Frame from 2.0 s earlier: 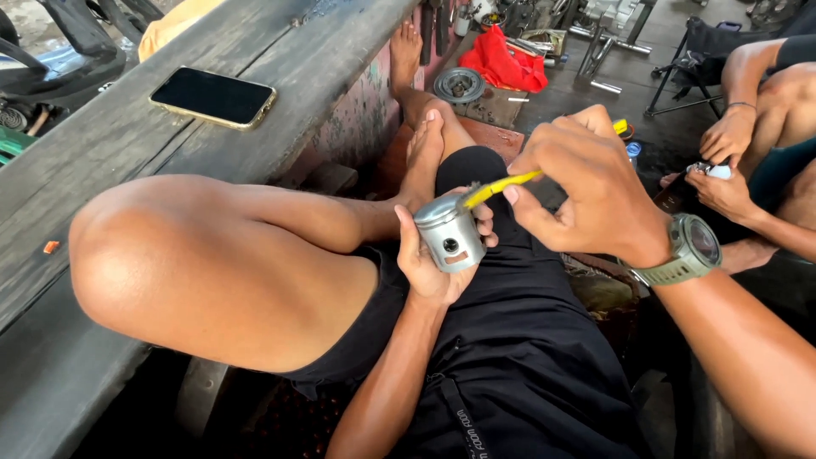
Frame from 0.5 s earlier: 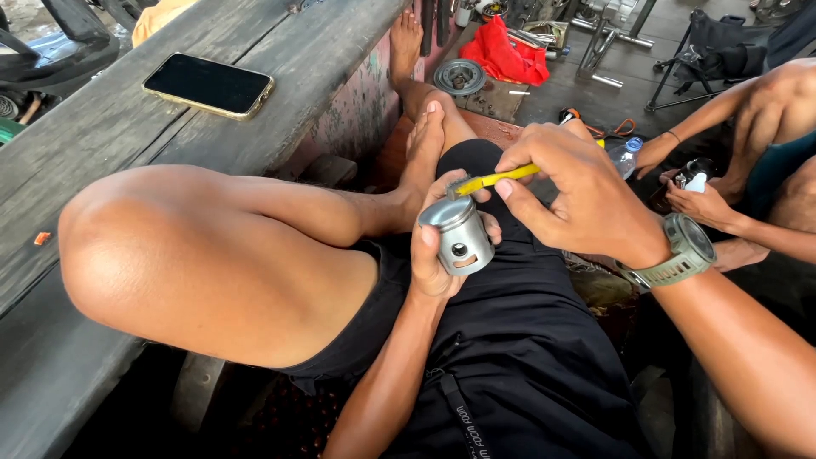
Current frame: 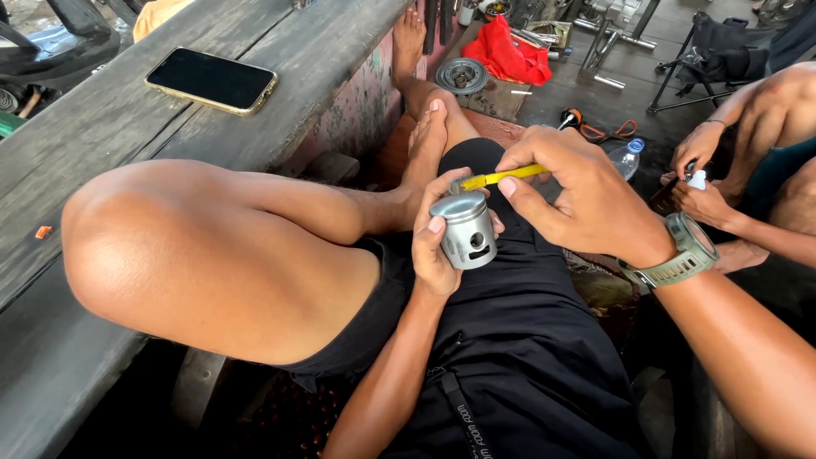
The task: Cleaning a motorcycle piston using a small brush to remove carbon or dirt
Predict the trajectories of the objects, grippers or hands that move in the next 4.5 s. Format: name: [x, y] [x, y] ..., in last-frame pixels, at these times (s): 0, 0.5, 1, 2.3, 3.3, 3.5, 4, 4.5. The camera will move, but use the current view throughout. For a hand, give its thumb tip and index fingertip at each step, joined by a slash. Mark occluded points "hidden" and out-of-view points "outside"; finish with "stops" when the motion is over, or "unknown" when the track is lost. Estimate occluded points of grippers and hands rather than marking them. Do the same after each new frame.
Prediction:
silver metal piston: [464, 231] [460, 226] [455, 226] [476, 213] [465, 224] [466, 224] [470, 221] [479, 213]
small yellow brush: [523, 171] [524, 171] [536, 166] [528, 191] [536, 179] [535, 184] [537, 192] [528, 184]
left hand: [443, 218]/[467, 171] [430, 213]/[455, 177] [423, 216]/[446, 182] [493, 227]/[449, 181] [439, 211]/[476, 174] [445, 208]/[481, 175] [461, 219]/[464, 166] [501, 219]/[469, 162]
right hand: [506, 181]/[505, 171] [506, 181]/[504, 173] [515, 176]/[508, 164] [503, 205]/[479, 148] [513, 190]/[488, 140] [512, 198]/[487, 152] [505, 208]/[482, 159] [499, 211]/[484, 153]

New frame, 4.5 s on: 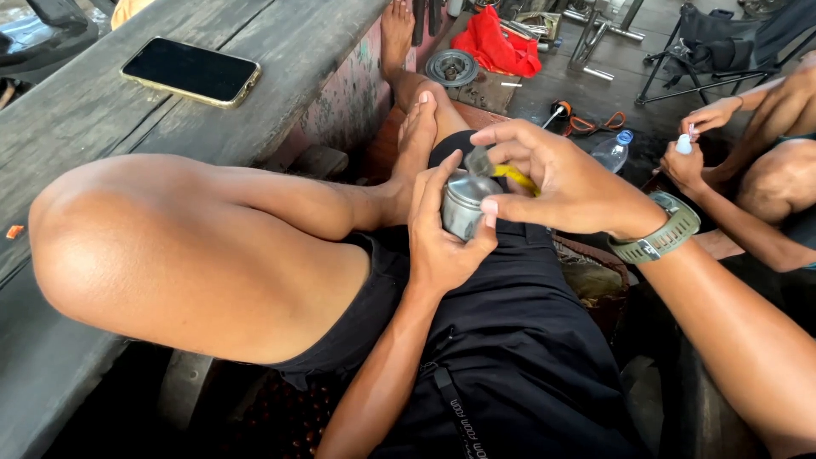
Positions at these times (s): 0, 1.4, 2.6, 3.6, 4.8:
silver metal piston: [468, 207] [484, 222] [487, 216] [461, 217] [448, 210]
small yellow brush: [516, 176] [518, 195] [528, 189] [532, 184] [523, 169]
left hand: [490, 212]/[457, 155] [509, 227]/[468, 178] [512, 233]/[467, 189] [449, 209]/[467, 174] [411, 188]/[453, 164]
right hand: [488, 204]/[472, 145] [499, 223]/[473, 171] [505, 236]/[483, 191] [499, 207]/[470, 155] [494, 185]/[515, 185]

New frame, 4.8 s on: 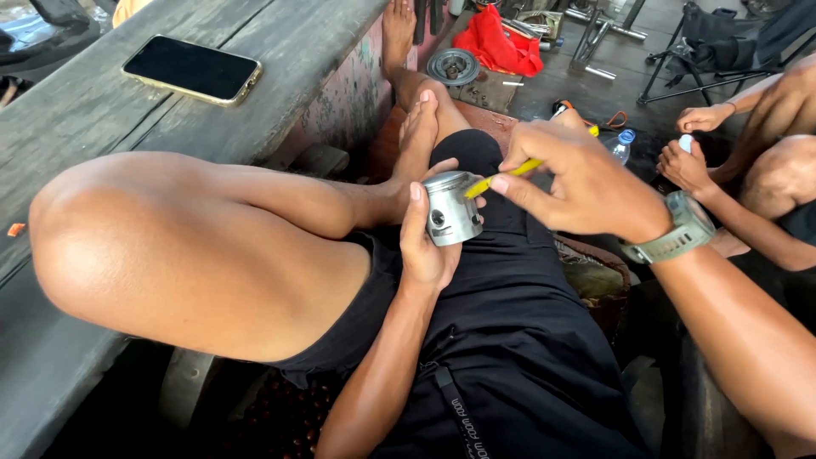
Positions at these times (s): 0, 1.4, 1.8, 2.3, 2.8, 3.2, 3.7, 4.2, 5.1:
silver metal piston: [451, 208] [439, 221] [441, 226] [451, 216] [446, 220] [445, 222] [452, 221] stops
small yellow brush: [528, 166] [504, 205] [516, 186] [512, 195] [523, 176] [519, 183] [507, 197] [527, 171] [517, 186]
left hand: [414, 185]/[457, 161] [394, 193]/[443, 184] [397, 201]/[446, 185] [405, 194]/[450, 166] [396, 200]/[444, 166] [398, 204]/[442, 171] [410, 201]/[449, 175] stops
right hand: [498, 182]/[520, 182] [478, 226]/[493, 220] [489, 203]/[505, 206] [478, 215]/[506, 208] [490, 189]/[514, 191] [478, 206]/[497, 202] [469, 222]/[487, 214] [486, 196]/[503, 189] [478, 210]/[504, 201]

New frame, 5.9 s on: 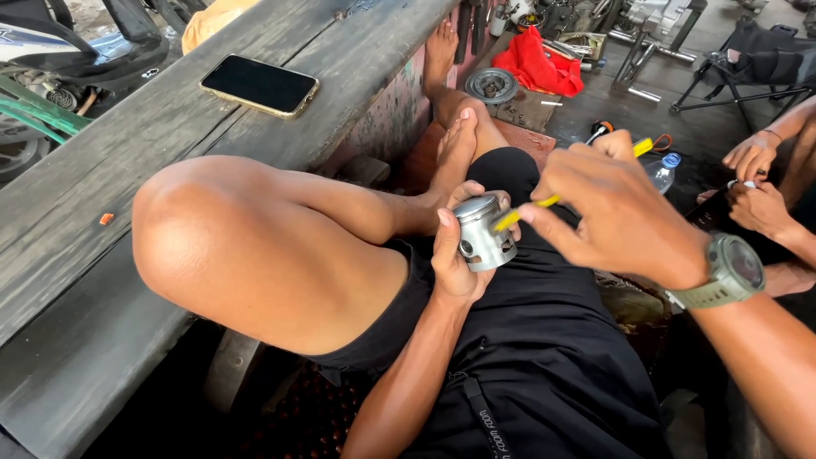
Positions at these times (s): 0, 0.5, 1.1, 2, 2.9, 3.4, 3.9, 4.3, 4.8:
small yellow brush: [565, 195] [549, 214] [554, 210] [566, 195] [548, 218] [562, 199] [554, 211] stops
right hand: [524, 215]/[543, 209] [508, 235]/[537, 227] [512, 228]/[540, 223] [523, 215]/[546, 209] [506, 237]/[539, 231] [523, 218]/[548, 213] [513, 234]/[535, 225] stops

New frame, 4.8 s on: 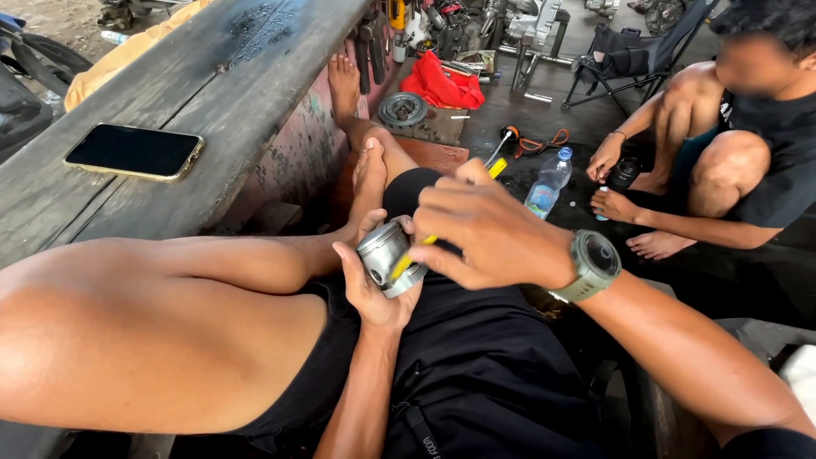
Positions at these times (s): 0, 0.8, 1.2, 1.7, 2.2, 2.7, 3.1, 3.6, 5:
small yellow brush: [445, 226] [448, 222] [442, 230] [445, 222] [443, 224] [447, 216] [439, 241] [451, 215] [448, 225]
left hand: [337, 243]/[384, 218] [330, 255]/[378, 223] [340, 252]/[384, 225] [339, 257]/[386, 220] [339, 257]/[384, 219] [331, 255]/[380, 218] [332, 262]/[377, 225] [342, 260]/[387, 221] [334, 255]/[380, 221]
right hand: [410, 253]/[433, 243] [416, 247]/[447, 240] [409, 255]/[431, 248] [414, 243]/[426, 236] [412, 252]/[428, 228] [415, 240]/[428, 223] [406, 267]/[428, 254] [417, 244]/[435, 220] [412, 261]/[442, 243]

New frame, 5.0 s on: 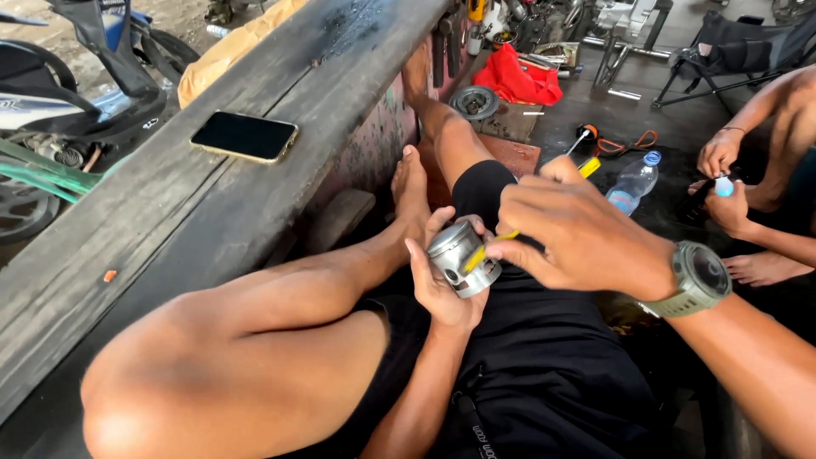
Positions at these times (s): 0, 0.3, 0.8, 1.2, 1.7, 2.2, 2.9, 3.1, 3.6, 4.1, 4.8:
right hand: [487, 255]/[517, 240] [489, 242]/[515, 240] [481, 255]/[513, 250] [483, 251]/[517, 244] [486, 243]/[517, 237] [487, 243]/[517, 238] [493, 232]/[524, 225] [483, 251]/[513, 245] [492, 236]/[524, 230] [483, 253]/[508, 244] [488, 241]/[524, 237]

